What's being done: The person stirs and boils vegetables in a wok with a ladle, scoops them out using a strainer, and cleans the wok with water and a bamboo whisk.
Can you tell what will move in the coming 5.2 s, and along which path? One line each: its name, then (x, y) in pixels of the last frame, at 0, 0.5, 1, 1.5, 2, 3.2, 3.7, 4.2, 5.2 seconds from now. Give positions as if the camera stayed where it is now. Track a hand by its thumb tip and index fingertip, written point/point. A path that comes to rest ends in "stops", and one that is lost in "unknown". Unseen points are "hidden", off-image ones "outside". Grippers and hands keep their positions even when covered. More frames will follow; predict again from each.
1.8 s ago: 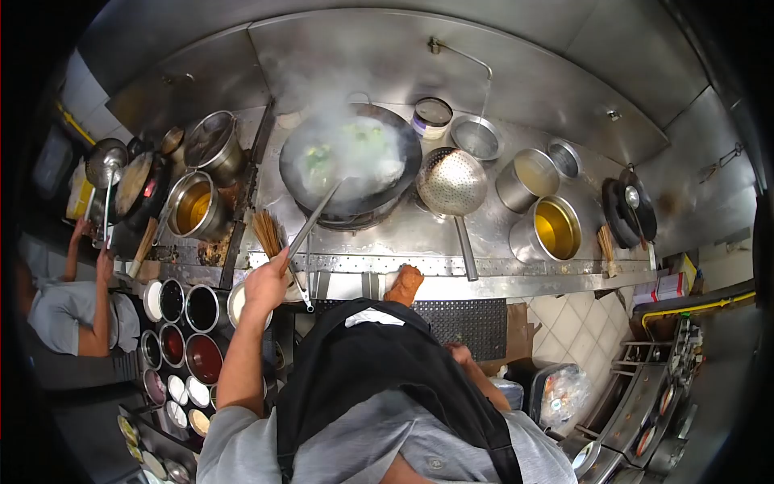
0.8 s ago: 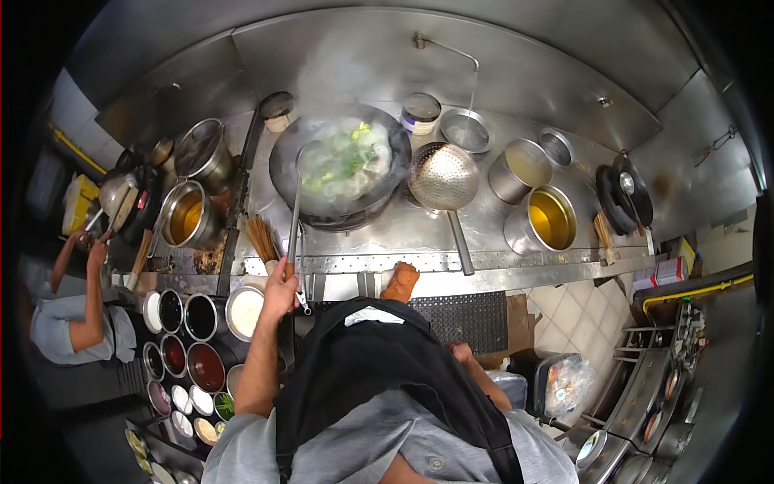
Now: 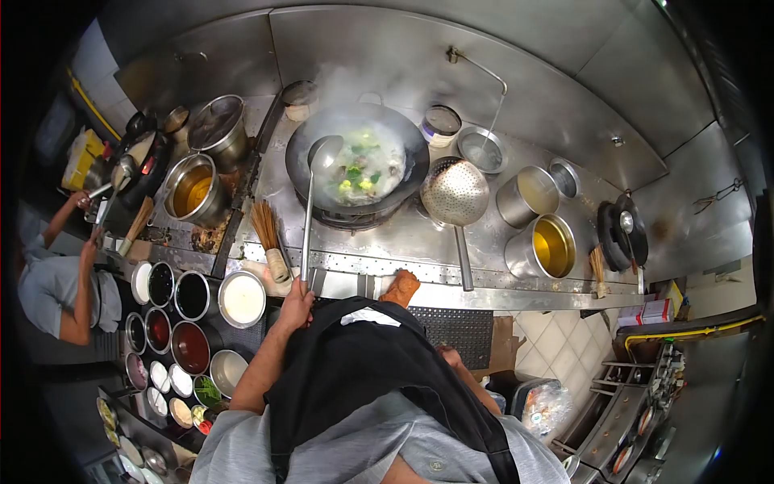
long steel ladle with wooden grip: (308, 212) (308, 212) (309, 212) (308, 213) (308, 210) (312, 165) (324, 188) (316, 207) (313, 169)
left hand: (312, 293)/(304, 275) (313, 293)/(307, 278) (312, 294)/(307, 282) (309, 294)/(304, 278) (300, 289)/(290, 270) (300, 214)/(293, 193) (275, 233)/(289, 205) (266, 285)/(265, 251) (297, 231)/(290, 208)
right hand: (433, 351)/(430, 349) (433, 353)/(429, 351) (429, 354)/(425, 352) (427, 353)/(423, 353) (430, 355)/(427, 353) (435, 363)/(431, 362) (435, 364)/(430, 365) (429, 356)/(426, 354) (432, 363)/(428, 362)

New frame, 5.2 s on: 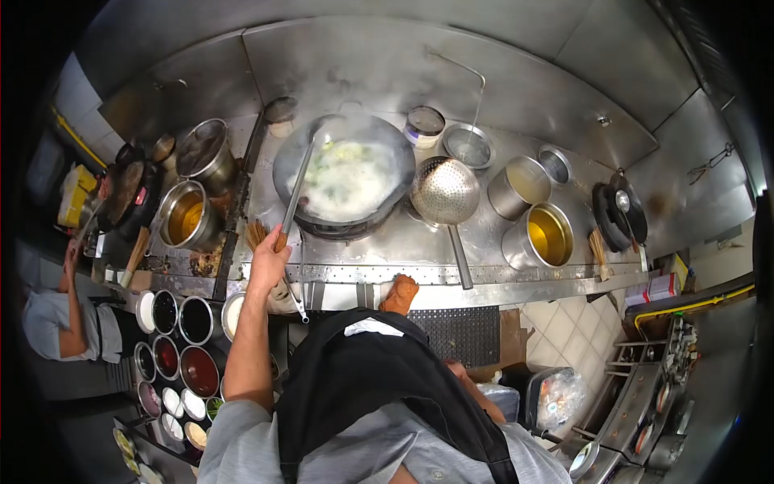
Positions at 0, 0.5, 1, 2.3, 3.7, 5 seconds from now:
long steel ladle with wooden grip: (299, 185) (308, 222) (317, 207) (312, 206) (303, 168) (300, 226)
left hand: (289, 248)/(280, 226) (303, 278)/(293, 262) (313, 299)/(299, 270) (294, 271)/(289, 245) (300, 211)/(291, 191) (280, 279)/(279, 251)
right hand: (439, 364)/(436, 364) (432, 330)/(429, 328) (399, 299)/(407, 289) (394, 302)/(405, 282) (448, 337)/(449, 334) (452, 267)/(447, 267)

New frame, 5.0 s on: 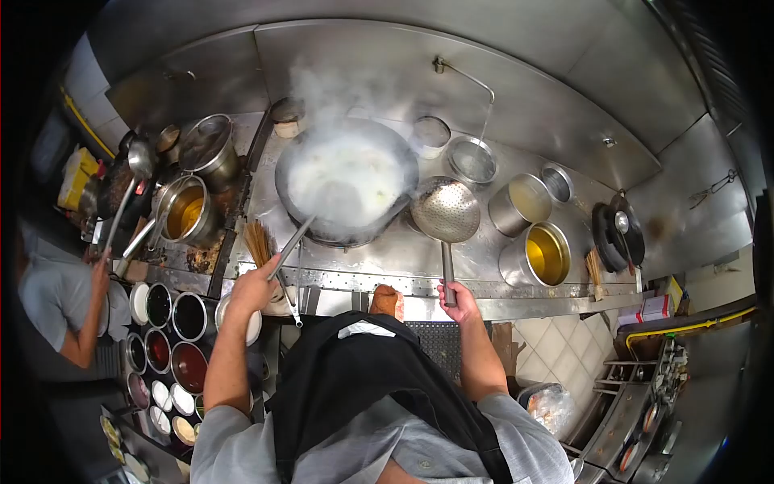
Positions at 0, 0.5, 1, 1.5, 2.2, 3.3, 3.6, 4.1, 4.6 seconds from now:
long steel ladle with wooden grip: (300, 232) (290, 188) (332, 187) (306, 225) (281, 235) (295, 223) (300, 221) (284, 203) (281, 218)
perforated steel strainer with handle: (445, 211) (449, 220) (450, 218) (450, 218) (467, 211) (367, 169) (345, 178) (356, 165) (416, 168)
left hand: (277, 284)/(278, 256) (288, 247)/(279, 224) (314, 231)/(315, 205) (257, 272)/(272, 246) (259, 299)/(254, 272) (300, 262)/(289, 244) (304, 266)/(297, 246) (289, 281)/(274, 251) (287, 291)/(286, 280)
right hand: (448, 281)/(443, 281) (444, 292)/(445, 292) (439, 292)/(440, 290) (440, 293)/(439, 290) (451, 295)/(453, 294) (402, 228)/(407, 225) (372, 235)/(375, 236) (379, 247)/(383, 246) (431, 265)/(433, 265)

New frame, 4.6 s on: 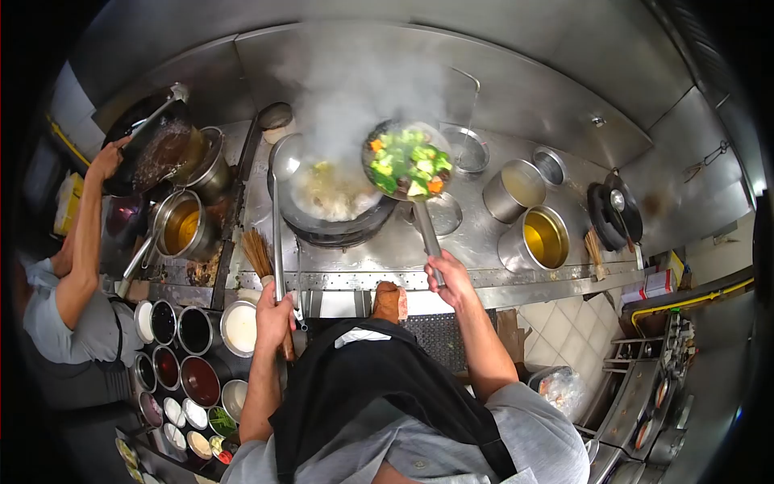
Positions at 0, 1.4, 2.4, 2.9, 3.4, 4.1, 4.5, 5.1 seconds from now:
long steel ladle with wooden grip: (277, 224) (270, 226) (268, 254) (293, 240) (343, 248) (473, 163) (292, 198) (315, 173)
large black wok: (331, 183) (331, 183) (352, 195) (385, 229) (400, 230) (412, 179) (360, 197) (340, 186)
perforated steel strainer with handle: (408, 162) (442, 210) stops
orange cloth: (387, 301) (370, 274) (356, 269) (403, 309) (419, 311) (427, 283) (390, 290) (352, 257)
left hand: (289, 295)/(287, 284) (278, 305)/(274, 296) (271, 338)/(264, 326) (258, 320)/(254, 286) (288, 310)/(308, 263) (396, 177)/(436, 152) (217, 243)/(248, 211) (310, 270)/(303, 238)
right hand: (430, 257)/(432, 257) (375, 261)/(357, 259) (361, 257)/(359, 255) (408, 295)/(402, 293) (425, 298)/(415, 295) (433, 263)/(420, 267) (389, 271)/(378, 274) (350, 242)/(345, 243)

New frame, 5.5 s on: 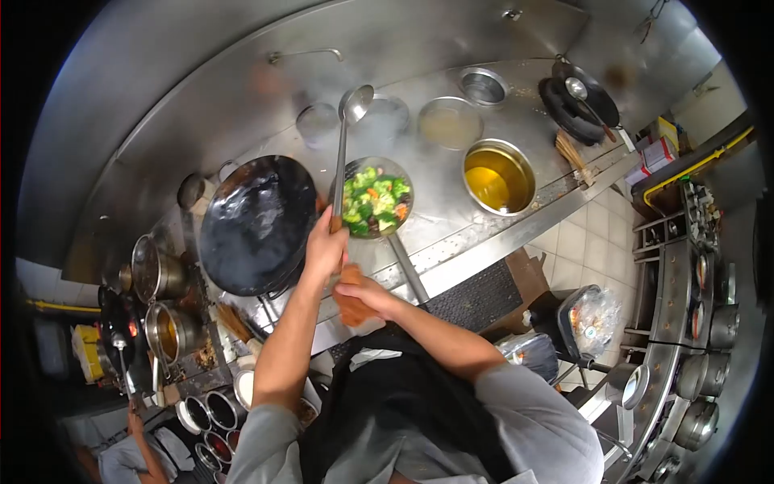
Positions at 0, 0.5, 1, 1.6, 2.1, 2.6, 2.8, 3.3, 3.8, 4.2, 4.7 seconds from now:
long steel ladle with wooden grip: (341, 160) (382, 143) (279, 240) (198, 316) (173, 318) (160, 297) (176, 310) (305, 238) (458, 223) (440, 214) (254, 262)
large black wok: (259, 224) (259, 224) (259, 224) (257, 227) (256, 247) (263, 236) (257, 245) (258, 221) stops
orange cloth: (353, 299) (524, 306) (416, 306) (288, 300) (280, 318) (288, 338) (289, 344) (369, 338) (441, 327) stops
left hand: (344, 233)/(334, 206) (382, 160)/(382, 161) (274, 294)/(281, 285) (229, 382)/(211, 360) (176, 388)/(165, 357) (126, 378)/(137, 342) (144, 385)/(151, 355) (295, 340)/(285, 297) (430, 279)/(426, 244) (399, 264)/(409, 241) (254, 333)/(249, 304)
right hand: (339, 286)/(334, 283) (535, 292)/(507, 289) (414, 291)/(403, 296) (277, 281)/(283, 292) (277, 303)/(272, 306) (287, 320)/(274, 330) (283, 328)/(273, 339) (275, 285)/(277, 288) (435, 314)/(430, 311) (440, 320)/(435, 321) (433, 321)/(431, 321)

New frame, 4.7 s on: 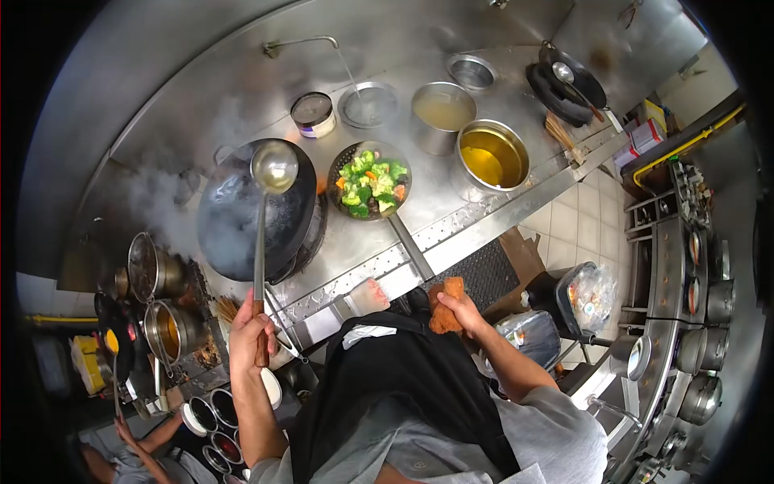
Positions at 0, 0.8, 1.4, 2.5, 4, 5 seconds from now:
long steel ladle with wooden grip: (260, 242) (392, 127) (395, 125) (290, 415) outside (235, 359)
orange cloth: (446, 305) (506, 278) (512, 274) (444, 332) (390, 385) (357, 341)
left hand: (263, 315)/(256, 286) (398, 145)/(398, 148) (400, 146)/(400, 149) (360, 453)/(323, 440) outside (299, 429)/(268, 408)
right hand: (441, 294)/(438, 295) (503, 264)/(498, 267) (508, 262)/(503, 263) (431, 333)/(428, 329) (374, 388)/(375, 382) (344, 341)/(345, 336)

